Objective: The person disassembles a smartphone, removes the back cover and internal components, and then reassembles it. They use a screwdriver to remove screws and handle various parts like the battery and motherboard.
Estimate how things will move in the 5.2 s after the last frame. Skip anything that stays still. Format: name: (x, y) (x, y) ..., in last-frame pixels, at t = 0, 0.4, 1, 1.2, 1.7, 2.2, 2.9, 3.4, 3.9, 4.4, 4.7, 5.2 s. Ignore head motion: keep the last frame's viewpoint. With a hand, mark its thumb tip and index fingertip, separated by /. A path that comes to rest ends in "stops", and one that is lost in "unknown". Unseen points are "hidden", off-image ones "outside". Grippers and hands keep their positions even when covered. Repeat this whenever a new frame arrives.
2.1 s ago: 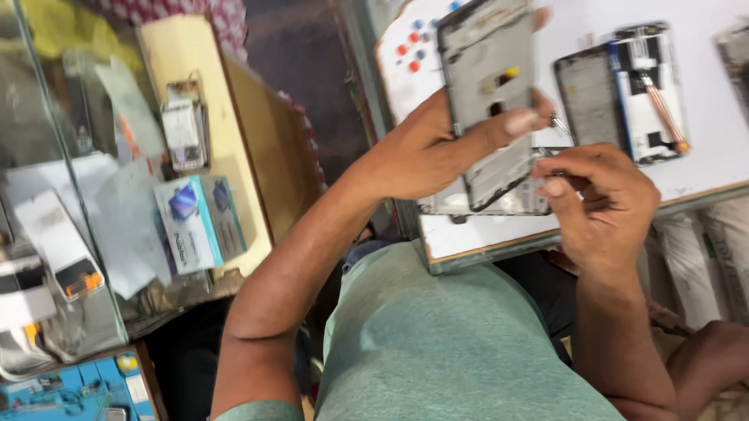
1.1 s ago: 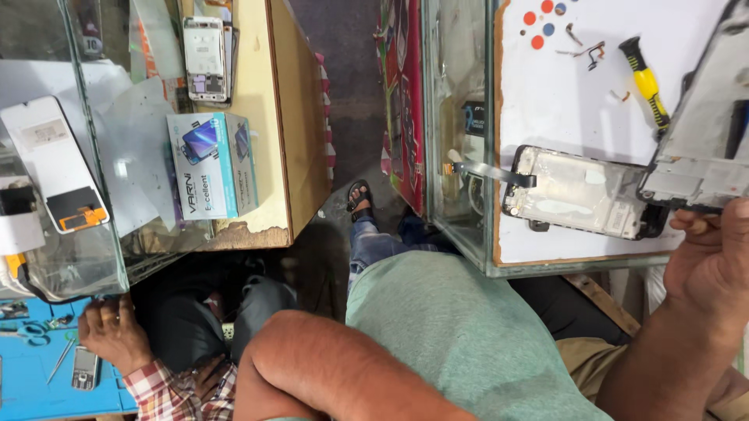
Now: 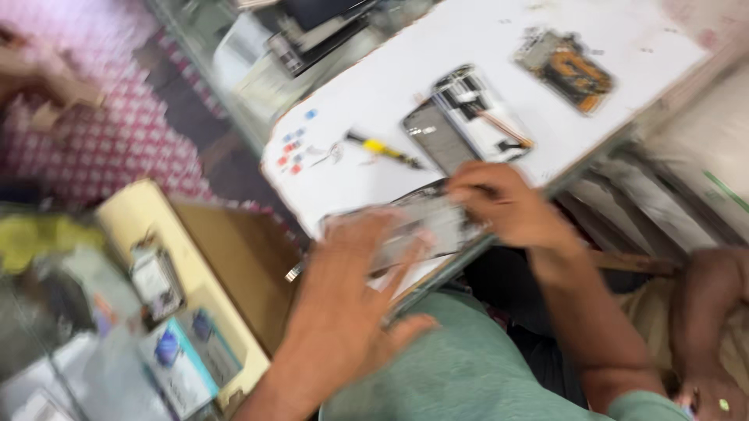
grey metal phone midframe: (419, 229) (399, 234) (412, 229) (406, 241) stops
phone frame with orange flex cables: (564, 70) (564, 70) (550, 76) (530, 91) (422, 186) (405, 168) (411, 165) (413, 168) (416, 166) (407, 164) (404, 164) (400, 160)
left hand: (426, 330)/(418, 239) (386, 271)/(367, 199) (398, 269)/(385, 189) (419, 271)/(386, 182) (368, 185)/(366, 145) (379, 206)/(351, 153) (394, 216)/(366, 164) (396, 214)/(368, 162) (395, 210)/(370, 160) (389, 202)/(359, 152) (384, 199)/(354, 149) (378, 193)/(347, 143)
right hand: (453, 192)/(449, 196) (496, 153)/(505, 135) (556, 121)/(600, 75) (543, 134)/(573, 96) (460, 219)/(464, 149) (408, 222)/(415, 199) (412, 207)/(416, 196) (411, 207)/(416, 200) (413, 205)/(419, 198) (410, 204)/(415, 194) (410, 204)/(415, 197) (403, 206)/(407, 186)

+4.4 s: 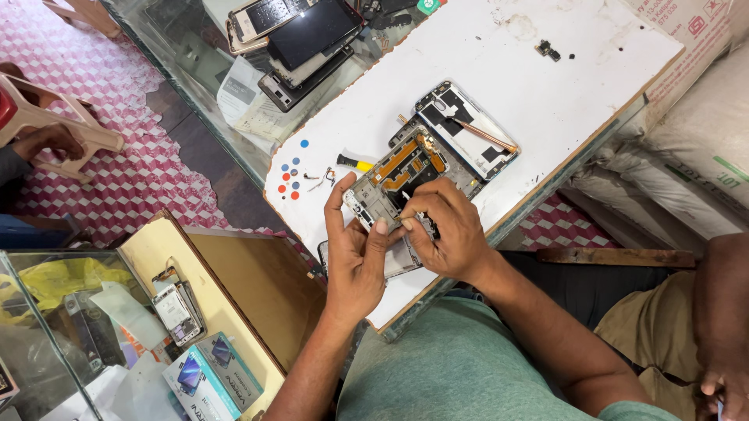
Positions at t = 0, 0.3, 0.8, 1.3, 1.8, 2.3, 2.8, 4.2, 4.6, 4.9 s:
phone frame with orange flex cables: (396, 182) (393, 182) (389, 180) (395, 185) (398, 185) (391, 186) (388, 194) (394, 200) stops
left hand: (381, 220)/(350, 175) (377, 217)/(346, 172) (371, 212)/(338, 167) (376, 213)/(347, 168) (381, 219)/(349, 172) (361, 212)/(335, 171) (356, 209)/(335, 173) (358, 212)/(355, 184) (361, 211)/(357, 184) (366, 213)/(356, 185)
right hand: (403, 220)/(407, 210) (404, 220)/(408, 212) (396, 222)/(398, 203) (401, 225)/(404, 217) (407, 225)/(411, 221) (423, 214)/(417, 208) (405, 216)/(401, 209) (410, 215)/(406, 207) stops

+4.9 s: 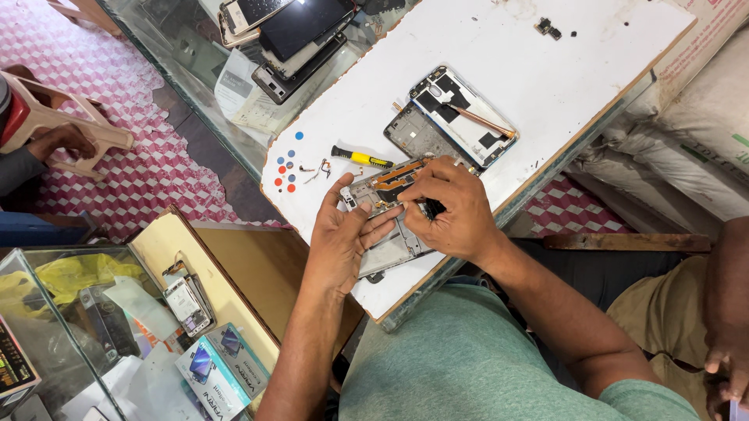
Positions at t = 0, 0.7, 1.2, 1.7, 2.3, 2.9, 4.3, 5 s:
phone frame with orange flex cables: (390, 189) (388, 186) (386, 183) (388, 183) (386, 186) (382, 180) (384, 175) (388, 170)
left hand: (364, 204)/(354, 176) (374, 206)/(351, 174) (372, 206)/(348, 171) (373, 206)/(351, 167) (373, 203)/(353, 164) (361, 191)/(352, 169) (357, 187)/(355, 173) (358, 180)/(359, 176)
right hand: (409, 205)/(406, 197) (411, 205)/(405, 200) (413, 208)/(404, 201) (416, 206)/(405, 200) (410, 204)/(403, 199) (412, 190)/(405, 186) (407, 183)/(404, 176) (403, 177)/(393, 167)

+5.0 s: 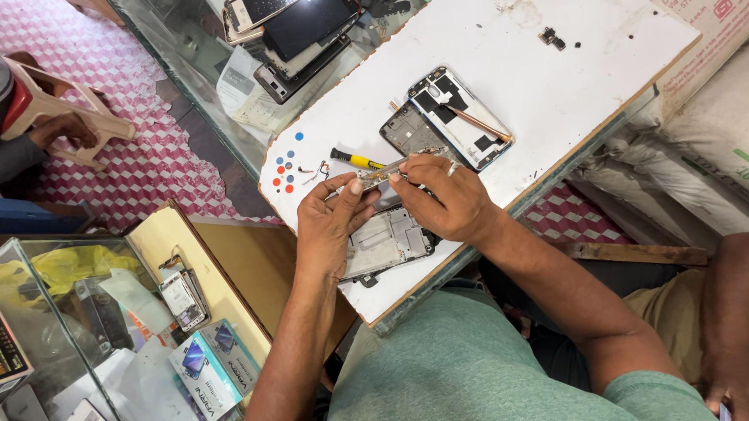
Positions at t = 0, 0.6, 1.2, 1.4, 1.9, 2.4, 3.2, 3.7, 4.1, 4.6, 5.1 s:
left hand: (356, 183)/(357, 178) (357, 183)/(357, 178) (379, 187)/(367, 173) (385, 187)/(371, 171) (390, 192)/(370, 170) (394, 200)/(369, 169) (399, 211)/(373, 163) (389, 204)/(359, 161) (378, 201)/(359, 164) (369, 199)/(353, 163) (372, 202)/(353, 164)
right hand: (401, 182)/(391, 172) (400, 184)/(390, 174) (412, 186)/(408, 171) (416, 188)/(412, 171) (415, 192)/(412, 180) (418, 195)/(414, 185) (421, 198)/(419, 187) (418, 188)/(417, 179) (418, 180)/(409, 171) (408, 186)/(405, 175) (408, 190)/(405, 181)

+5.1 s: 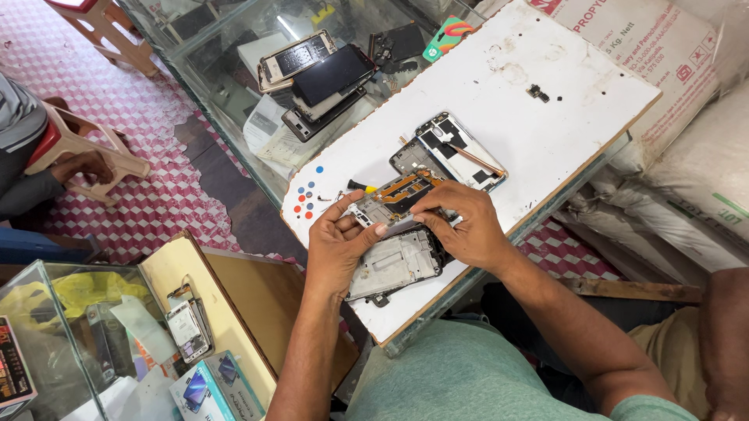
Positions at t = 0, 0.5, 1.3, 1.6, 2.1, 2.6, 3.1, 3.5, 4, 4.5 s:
phone frame with orange flex cables: (399, 201) (395, 200) (393, 205) (394, 199) (277, 189) (266, 230) (300, 217) (298, 224) (311, 230) (300, 231)
tiny flex cable piece: hidden hidden hidden hidden (358, 209) (340, 198) (347, 194) (347, 196) hidden hidden
left hand: (383, 229)/(366, 195) (388, 229)/(363, 191) (391, 231)/(365, 194) (394, 232)/(364, 190) (284, 234)/(239, 209) (279, 272)/(232, 247) (303, 267)/(257, 237) (295, 270)/(257, 243) (305, 273)/(272, 246) (296, 274)/(261, 249)
right hand: (417, 218)/(414, 209) (415, 218)/(414, 209) (410, 225)/(414, 217) (409, 225)/(414, 219) (373, 212)/(373, 207) (363, 205)/(354, 205) (367, 191)/(352, 188) (361, 194)/(355, 188) (368, 210)/(369, 203) (381, 215)/(367, 208)

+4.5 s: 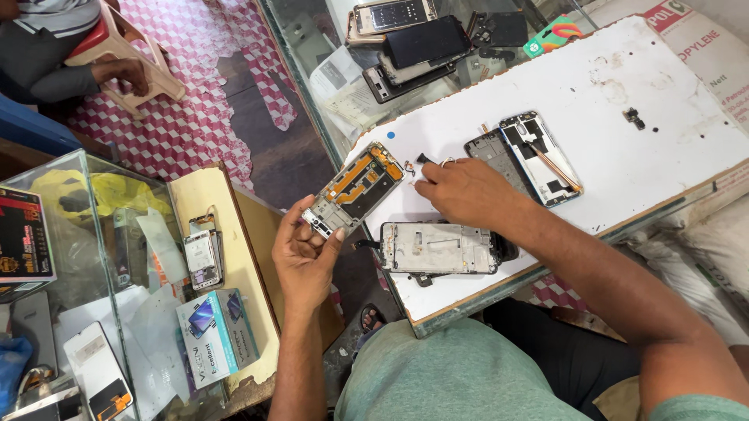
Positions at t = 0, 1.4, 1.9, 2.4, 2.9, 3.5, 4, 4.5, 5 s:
phone frame with orange flex cables: (355, 191) (389, 198) (418, 225) (406, 235) (421, 212) (388, 201) (401, 209) (405, 207) (408, 211)
left hand: (340, 232)/(313, 197) (356, 225)/(335, 187) (361, 220)/(360, 189) (355, 211)/(359, 191) (396, 215)/(363, 167) (369, 202)/(339, 161) (382, 213)/(354, 170) (386, 207)/(351, 167) (422, 216)/(395, 182)
right hand: (436, 198)/(423, 187) (478, 169)/(460, 167) (467, 228)/(460, 216) (456, 269)/(448, 251) (473, 252)/(465, 228) (468, 278)/(466, 248) (448, 256)/(466, 224) (453, 246)/(460, 220) (459, 246)/(456, 233)

